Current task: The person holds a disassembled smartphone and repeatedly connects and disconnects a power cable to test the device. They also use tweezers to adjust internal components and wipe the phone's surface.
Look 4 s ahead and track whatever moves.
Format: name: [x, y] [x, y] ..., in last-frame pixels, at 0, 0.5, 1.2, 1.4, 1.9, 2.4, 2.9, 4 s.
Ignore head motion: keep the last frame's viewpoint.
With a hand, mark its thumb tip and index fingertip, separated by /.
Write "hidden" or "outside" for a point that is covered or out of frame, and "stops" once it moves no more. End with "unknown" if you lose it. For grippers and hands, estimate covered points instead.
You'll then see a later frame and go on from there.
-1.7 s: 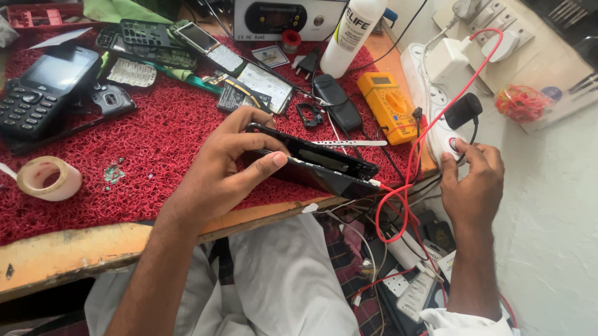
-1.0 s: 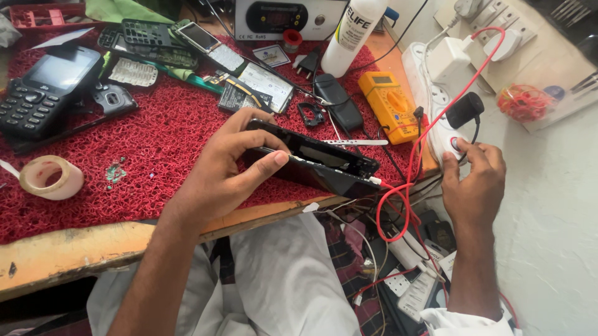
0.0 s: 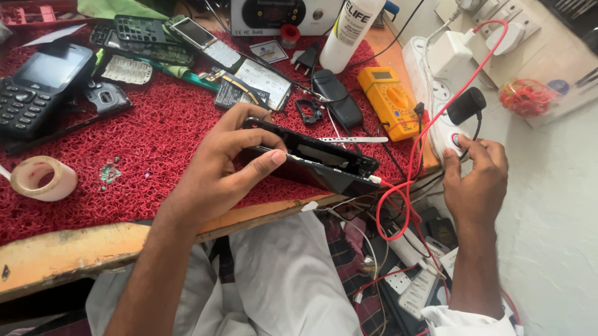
disassembled black smartphone: [312, 159] [311, 157] [309, 156] [310, 157] [310, 157] [311, 157] [311, 157] [342, 136]
left hand: [282, 157]/[283, 154] [282, 156]/[283, 149] [279, 154]/[283, 145] [272, 140]/[281, 145] [270, 138]/[282, 145] [270, 140]/[282, 145] [271, 140]/[283, 146] [316, 113]/[319, 109]
right hand: [448, 152]/[460, 143] [447, 151]/[457, 140] [447, 157]/[478, 119] [447, 158]/[482, 121] [448, 158]/[484, 121] [450, 159]/[485, 125] [450, 158]/[487, 126] [516, 205]/[525, 187]

